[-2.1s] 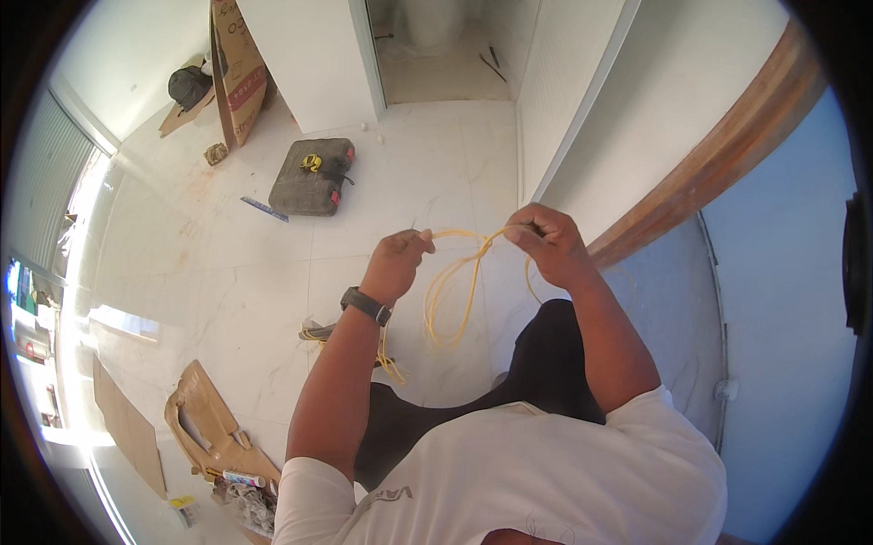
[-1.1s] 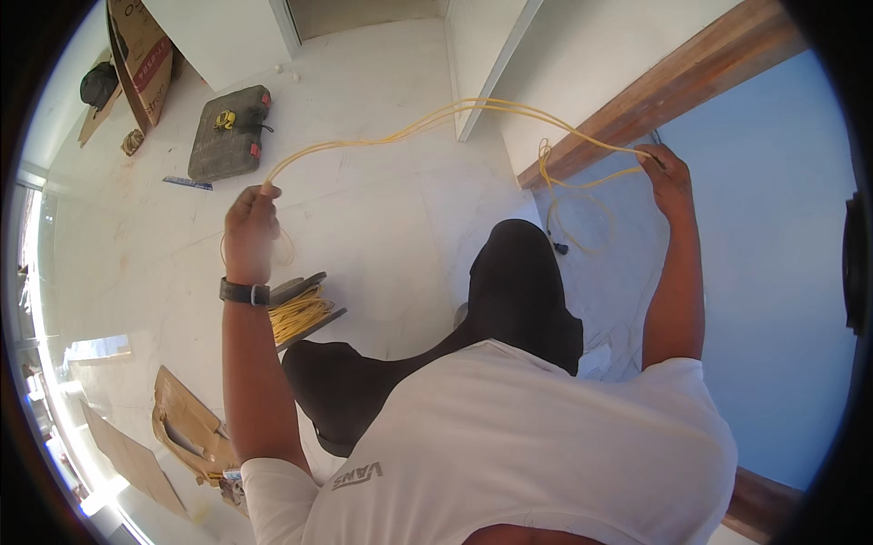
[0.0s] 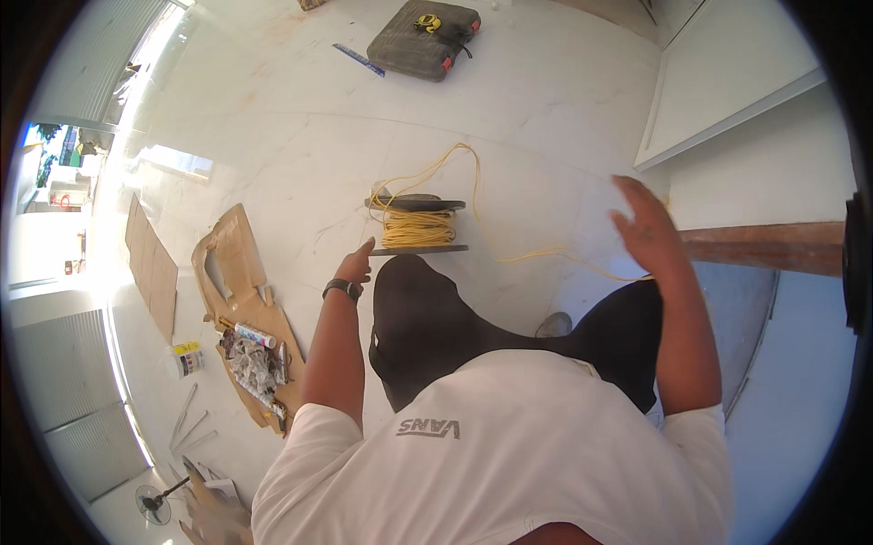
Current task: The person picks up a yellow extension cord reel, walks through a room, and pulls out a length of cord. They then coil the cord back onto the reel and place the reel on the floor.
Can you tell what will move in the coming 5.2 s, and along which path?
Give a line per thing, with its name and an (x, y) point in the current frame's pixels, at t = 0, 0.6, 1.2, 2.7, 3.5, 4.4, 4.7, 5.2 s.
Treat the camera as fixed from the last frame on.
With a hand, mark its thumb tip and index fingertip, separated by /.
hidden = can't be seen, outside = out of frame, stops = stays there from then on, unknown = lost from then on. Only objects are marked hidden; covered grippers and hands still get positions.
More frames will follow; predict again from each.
yellow extension cord reel: (417, 226) (411, 226) (412, 225) (369, 219) (404, 223) (421, 232) (397, 212) (402, 230)
left hand: (373, 238)/(367, 251) (390, 232)/(393, 243) (384, 230)/(395, 230) (320, 226)/(338, 211) (374, 203)/(380, 202) (430, 231)/(389, 203) (372, 205)/(368, 213) (397, 239)/(389, 209)
right hand: (625, 227)/(624, 193) (416, 210)/(415, 188) (428, 267)/(439, 274) (486, 279)/(478, 271) (473, 261)/(470, 257) (501, 199)/(504, 199) (458, 253)/(451, 236) (443, 274)/(436, 236)

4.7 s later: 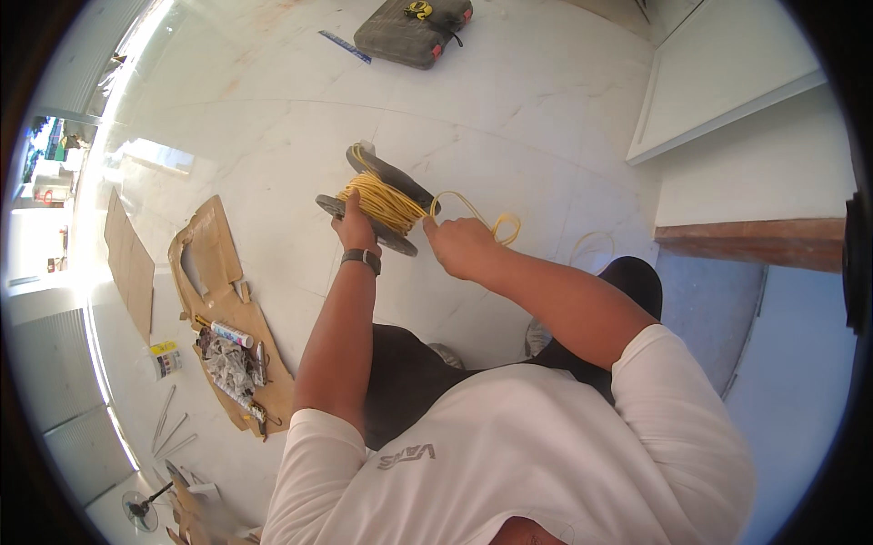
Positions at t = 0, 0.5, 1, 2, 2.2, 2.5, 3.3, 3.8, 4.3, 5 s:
yellow extension cord reel: (382, 200) (386, 219) (363, 218) (362, 214) (365, 215) (365, 217) (358, 215) (361, 217) (355, 216) (353, 213)
left hand: (355, 192)/(350, 203) (381, 229)/(373, 197) (402, 235)/(406, 223) (400, 232)/(397, 226) (402, 233)/(397, 226) (396, 231)/(393, 223) (397, 230)/(395, 210) (404, 230)/(400, 216) (401, 232)/(394, 219) (395, 231)/(394, 216)
right hand: (448, 244)/(439, 226) (431, 268)/(422, 227) (431, 237)/(418, 206) (535, 220)/(545, 214) (497, 271)/(503, 269) (439, 230)/(432, 233) (404, 228)/(393, 228) (401, 180)/(396, 176) (422, 226)/(414, 237) (403, 214)/(392, 218)

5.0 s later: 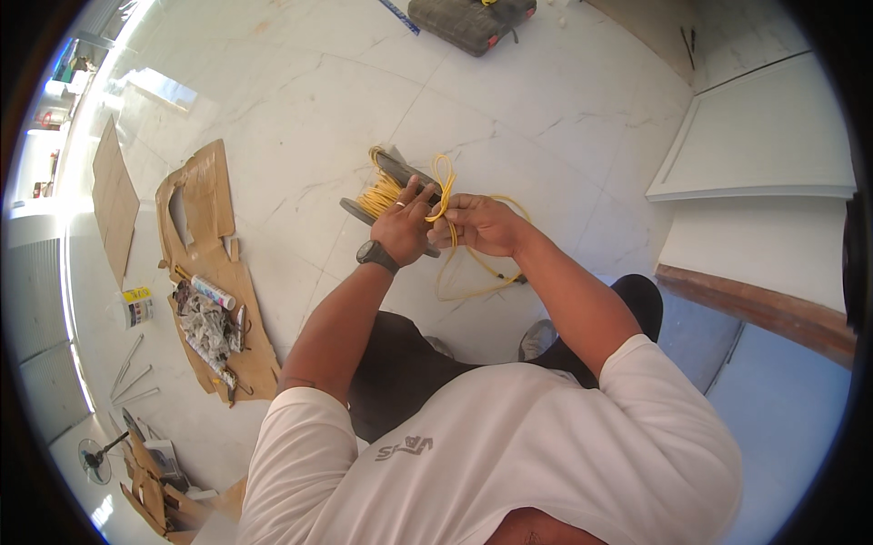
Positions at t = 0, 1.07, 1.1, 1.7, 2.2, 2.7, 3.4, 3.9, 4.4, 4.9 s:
yellow extension cord reel: (390, 193) (387, 198) (388, 197) (393, 196) (391, 197) (393, 197) (396, 196) (394, 196) (387, 195) (417, 205)
left hand: (427, 221)/(429, 204) (417, 226)/(424, 196) (419, 226)/(426, 196) (423, 224)/(429, 209) (420, 218)/(427, 201) (432, 218)/(427, 208) (420, 215)/(418, 206) (426, 222)/(425, 209) (413, 206)/(410, 193) (363, 197)/(380, 192)
right hand: (450, 208)/(436, 210) (428, 222)/(426, 214) (430, 221)/(427, 213) (461, 160)/(457, 151) (522, 256)/(523, 240) (490, 239)/(506, 223) (505, 249)/(520, 241) (462, 229)/(471, 200) (533, 277)/(538, 286) (599, 319)/(587, 313)

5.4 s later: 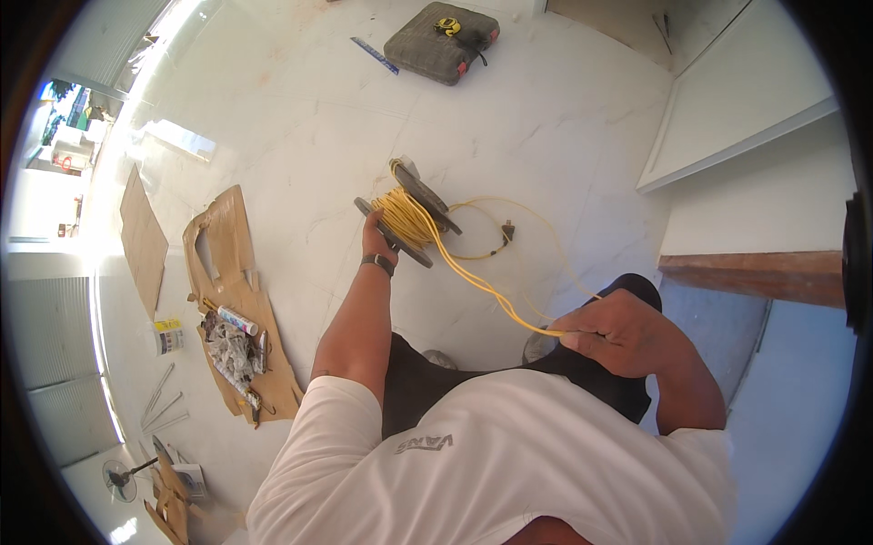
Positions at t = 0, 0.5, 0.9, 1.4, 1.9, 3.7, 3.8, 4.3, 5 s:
yellow extension cord reel: (406, 217) (320, 141) (403, 243) (370, 212) (401, 233) hidden hidden hidden hidden
left hand: (376, 208)/(389, 206) (230, 185)/(261, 154) (347, 259)/(337, 200) (308, 236)/(330, 207) (395, 244)/(357, 206) unknown
right hand: (573, 337)/(557, 329) (561, 244)/(558, 248) (489, 110)/(503, 112) (453, 257)/(452, 262) (480, 212)/(494, 212) unknown

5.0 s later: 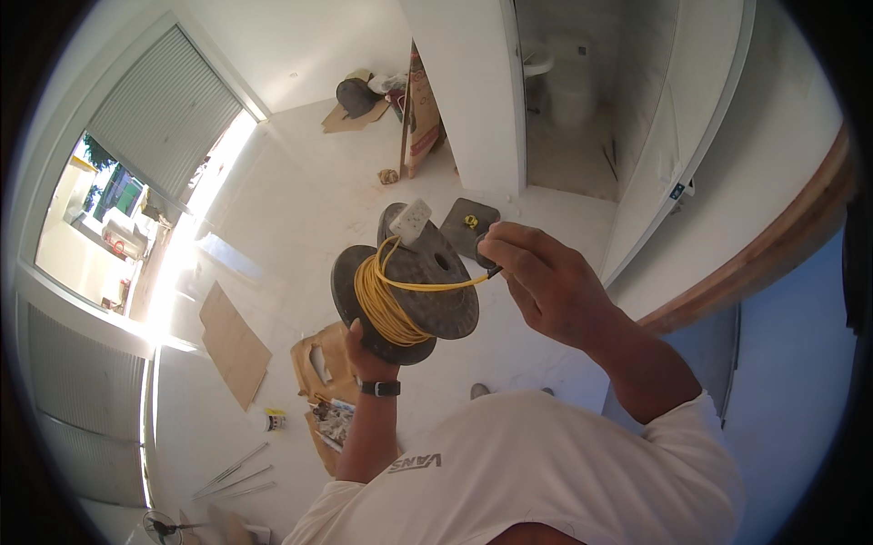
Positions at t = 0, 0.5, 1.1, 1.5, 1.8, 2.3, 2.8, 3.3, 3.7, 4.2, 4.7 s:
yellow extension cord reel: (404, 289) (393, 263) (421, 290) (441, 330) (449, 299) (408, 266) (408, 291) (407, 295) (407, 292) (422, 298) (436, 290)
left hand: (354, 323)/(369, 293) (325, 334)/(342, 289) (411, 309)/(389, 277) (418, 317)/(430, 301) (423, 292)/(446, 283) (367, 295)/(388, 270) (372, 327)/(391, 302) (382, 332)/(396, 308) (388, 329)/(396, 306) (387, 333)/(403, 311) (353, 297)/(386, 285)
right hand: (500, 271)/(484, 255) (499, 197)/(489, 173) (444, 131)/(457, 154) (332, 280)/(358, 286) (375, 450)/(386, 437) (578, 306)/(576, 303) (514, 208)/(505, 189) (430, 256)/(422, 236) (435, 259)/(436, 239) (459, 233)/(452, 228) (502, 247)/(483, 259)

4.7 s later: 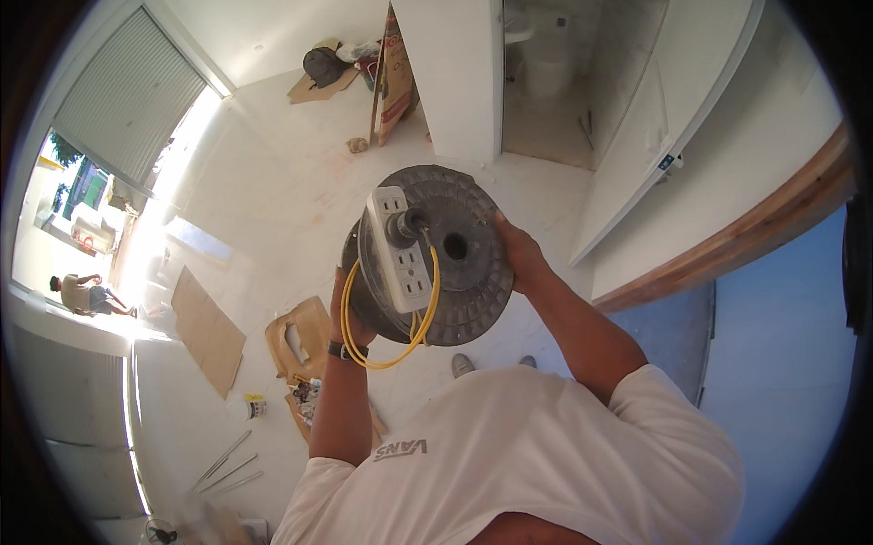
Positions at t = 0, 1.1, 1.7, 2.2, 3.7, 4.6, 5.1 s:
yellow extension cord reel: (426, 259) (463, 259) (399, 345) hidden (423, 133) (395, 167) (398, 219)
white door: (662, 116) (662, 116) (662, 116) (662, 116) (662, 116) (661, 75) outside
left hand: (335, 271)/(371, 256) (420, 252)/(431, 258) (384, 330)/(374, 336) (424, 236)/(413, 248) (404, 114)/(405, 132) (377, 149)/(385, 162) (376, 196)/(379, 209)
right hand: (496, 212)/(473, 226) (453, 273)/(466, 272) (598, 360)/(601, 363) (581, 233)/(585, 234) (570, 118)/(573, 128) (628, 246)/(634, 253) (608, 199)/(612, 197)

